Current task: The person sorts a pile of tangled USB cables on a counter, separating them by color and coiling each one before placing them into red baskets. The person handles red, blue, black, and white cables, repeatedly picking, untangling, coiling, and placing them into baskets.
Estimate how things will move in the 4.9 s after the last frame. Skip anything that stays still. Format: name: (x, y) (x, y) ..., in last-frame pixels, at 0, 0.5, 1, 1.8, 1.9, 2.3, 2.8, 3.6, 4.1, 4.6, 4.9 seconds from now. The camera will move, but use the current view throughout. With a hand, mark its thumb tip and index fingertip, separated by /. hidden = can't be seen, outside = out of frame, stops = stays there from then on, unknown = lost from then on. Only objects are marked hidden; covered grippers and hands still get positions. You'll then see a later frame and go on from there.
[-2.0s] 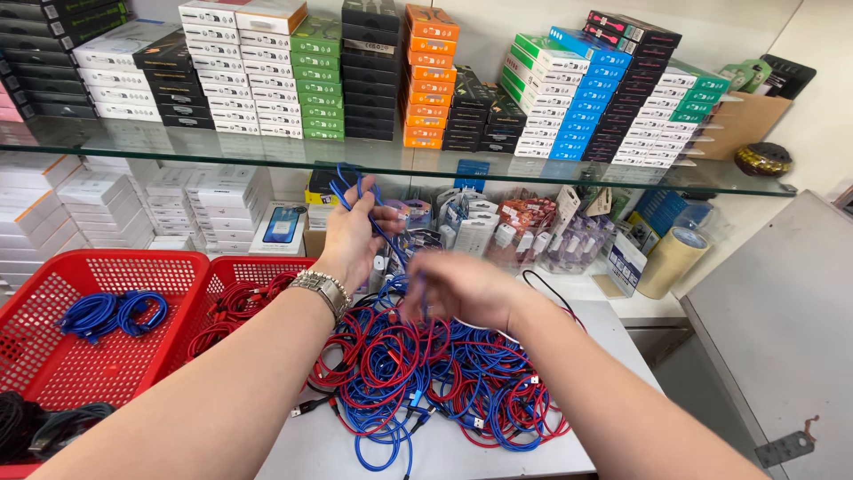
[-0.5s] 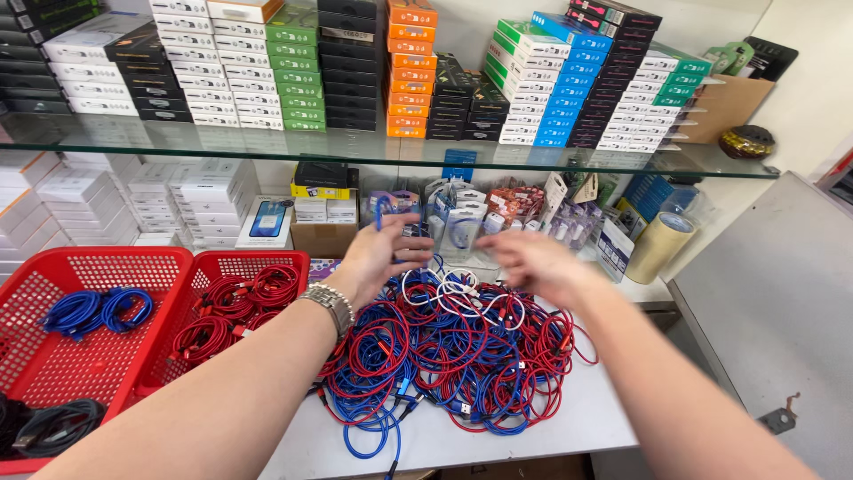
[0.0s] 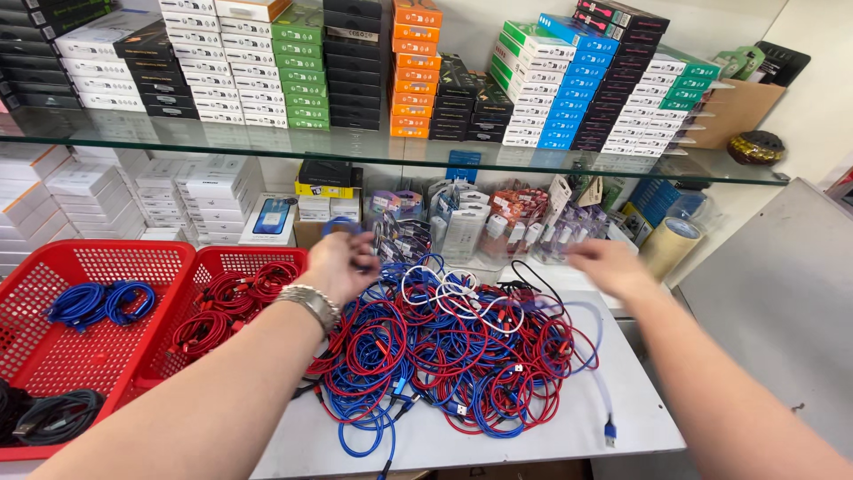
blue USB cable: (460, 273) (438, 241) (456, 251) (474, 242) (498, 250) (464, 237) (431, 270) (483, 264) (454, 280) (459, 276) (425, 247)
left hand: (347, 235)/(368, 236) (331, 228)/(365, 245) (448, 237)/(449, 260) (452, 299)/(452, 305) (446, 329)/(445, 335) (358, 254)/(362, 263) (395, 251)/(404, 257) (478, 281)/(484, 287) (446, 283)/(450, 298) (438, 258)/(436, 276) (406, 242)/(409, 265)
right hand: (569, 261)/(568, 254) (520, 249)/(510, 264) (478, 253)/(474, 264) (506, 212)/(498, 235) (540, 181)/(515, 193) (567, 243)/(560, 258) (467, 282)/(469, 300) (505, 280)/(489, 293) (480, 271)/(467, 283) (469, 307)/(468, 296) (502, 257)/(500, 254)

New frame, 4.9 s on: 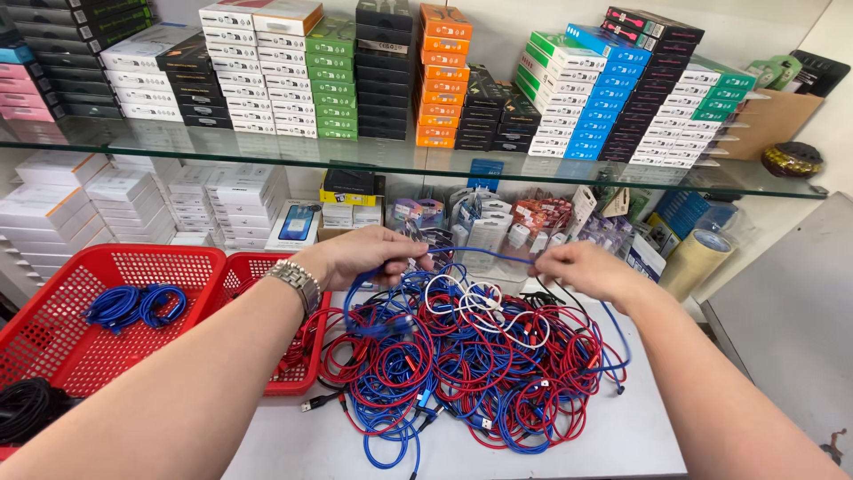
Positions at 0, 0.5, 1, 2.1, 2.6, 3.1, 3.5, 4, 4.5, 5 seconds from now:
blue USB cable: (446, 253) (443, 221) (417, 263) (462, 279) (454, 247) (370, 251) (432, 277) (356, 252) (364, 285) (363, 222)
left hand: (430, 249)/(432, 271) (413, 216)/(425, 233) (423, 229)/(428, 245) (456, 302)/(441, 299) (419, 229)/(413, 242) (328, 226)/(331, 228) (438, 245)/(451, 262) (338, 213)/(344, 217) (397, 250)/(399, 274) (343, 185)/(368, 189)
right hand: (523, 265)/(521, 262) (516, 236)/(513, 244) (438, 276)/(426, 292) (537, 286)/(548, 295) (542, 251)/(509, 248) (550, 298)/(535, 303) (459, 277)/(448, 286) (479, 305)/(493, 330) (454, 283)/(457, 247) (439, 258)/(419, 264)

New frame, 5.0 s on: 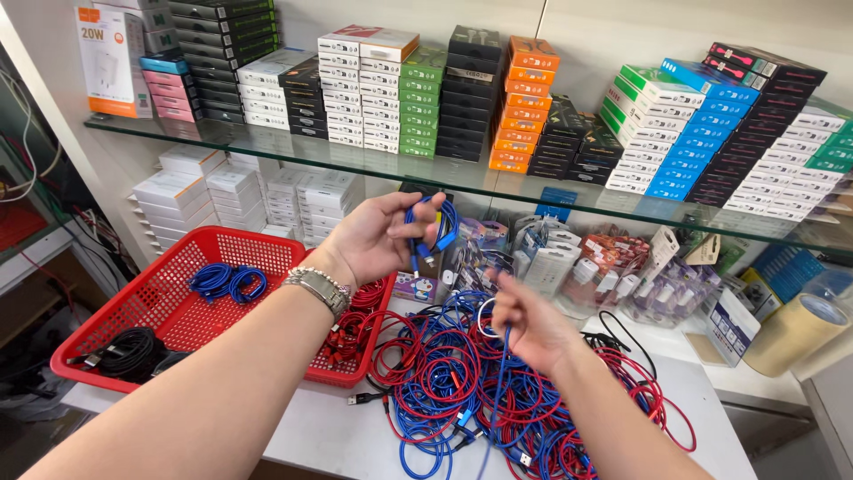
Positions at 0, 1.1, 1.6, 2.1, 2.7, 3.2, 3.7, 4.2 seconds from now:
blue USB cable: (433, 229) (478, 286) (470, 282) (444, 238) (488, 290) (477, 258) (484, 266) (490, 290)
left hand: (421, 194)/(443, 199) (483, 276)/(467, 296) (468, 245)/(463, 258) (422, 212)/(431, 211) (504, 272)/(499, 298) (475, 224)/(481, 233) (481, 260)/(467, 266) (496, 269)/(497, 294)
right hand: (501, 273)/(480, 276) (486, 321)/(470, 335) (529, 298)/(529, 278) (511, 297)/(502, 288) (564, 264)/(554, 266) (474, 312)/(466, 313) (488, 280)/(489, 277) (493, 291)/(484, 290)

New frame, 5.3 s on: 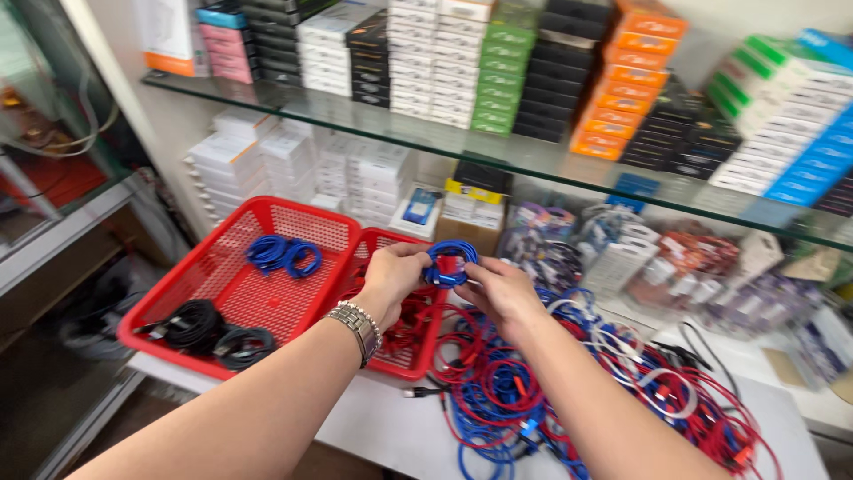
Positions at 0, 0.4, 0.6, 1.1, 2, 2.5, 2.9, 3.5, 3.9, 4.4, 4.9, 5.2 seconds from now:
blue USB cable: (450, 263) (297, 231) (278, 232) (276, 238) (314, 270) stops
red USB cable: (460, 344) (460, 344) (460, 344) (460, 344) (460, 344) (475, 357) (538, 281) (666, 290) (671, 324) (629, 305) (612, 275) (628, 290)
left hand: (429, 257)/(434, 252) (288, 240)/(289, 238) (270, 240)/(271, 237) (272, 240)/(266, 238) (491, 273)/(496, 276) (468, 307)/(475, 311) (544, 268)/(548, 274) (486, 271)/(496, 276) (638, 280)/(635, 273) (616, 263)/(612, 278) (576, 235)/(585, 253) (596, 263)/(596, 279)
right hand: (468, 266)/(462, 262) (324, 240)/(333, 226) (306, 244)/(312, 229) (299, 243)/(300, 239) (522, 317)/(514, 317) (489, 345)/(479, 330) (552, 245)/(547, 222) (705, 281)/(694, 275) (661, 280)/(639, 282) (653, 303)/(627, 294) (680, 376)/(656, 360) (701, 308)/(694, 335)

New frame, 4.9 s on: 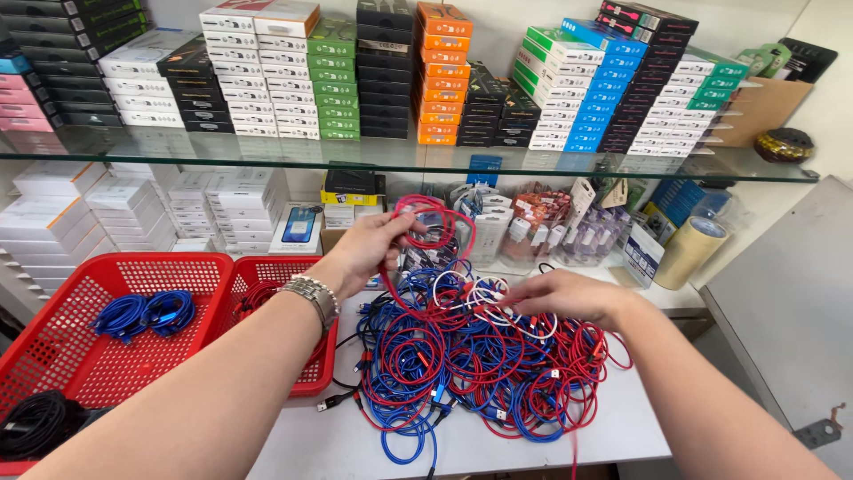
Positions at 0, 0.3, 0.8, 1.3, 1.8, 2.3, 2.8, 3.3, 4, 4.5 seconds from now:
red USB cable: (433, 240) (445, 248) (461, 257) (469, 276) (457, 264) (483, 248) (440, 248) (448, 256) (448, 250) (405, 233)
left hand: (410, 216)/(423, 230) (433, 235)/(440, 249) (436, 248)/(439, 250) (479, 297)/(473, 308) (442, 237)/(452, 243) (361, 233)/(367, 232) (432, 223)/(438, 236) (439, 235)/(445, 264) (447, 233)/(462, 257) (369, 214)/(385, 233)
right hand: (511, 307)/(497, 301) (508, 249)/(510, 272) (510, 243)/(502, 250) (480, 245)/(473, 253) (454, 283)/(441, 298) (596, 274)/(594, 282) (465, 269)/(454, 280) (469, 273)/(469, 278) (462, 292)/(451, 309) (538, 347)/(538, 311)

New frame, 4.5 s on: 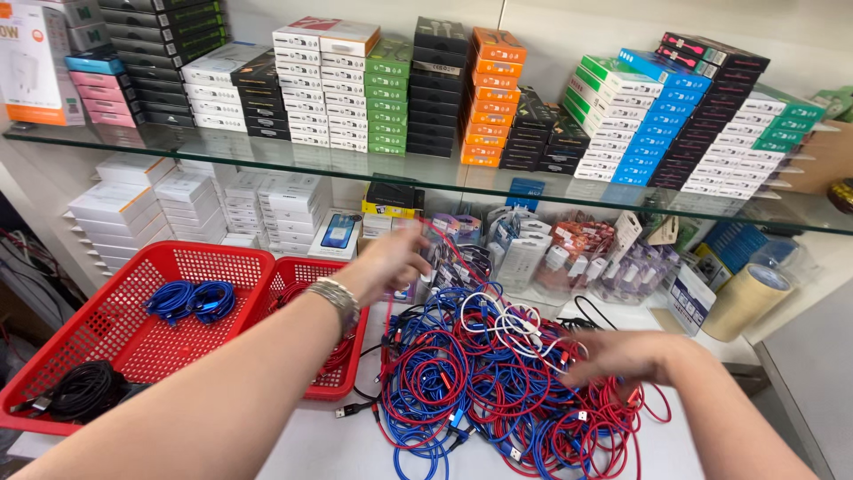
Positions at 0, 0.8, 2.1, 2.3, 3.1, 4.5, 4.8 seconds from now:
red USB cable: (446, 247) (478, 259) (478, 262) (440, 266) (493, 277) (484, 274) (480, 257)
left hand: (415, 226)/(428, 246) (455, 257)/(450, 281) (464, 259)/(478, 271) (431, 218)/(447, 225) (503, 232)/(514, 264) (489, 257)/(482, 289) (487, 214)/(496, 229)
right hand: (572, 378)/(575, 341) (535, 269)/(523, 279) (534, 248)/(520, 268) (506, 341)/(493, 357) (548, 250)/(541, 260) (548, 259)/(533, 268) (477, 313)/(453, 320)

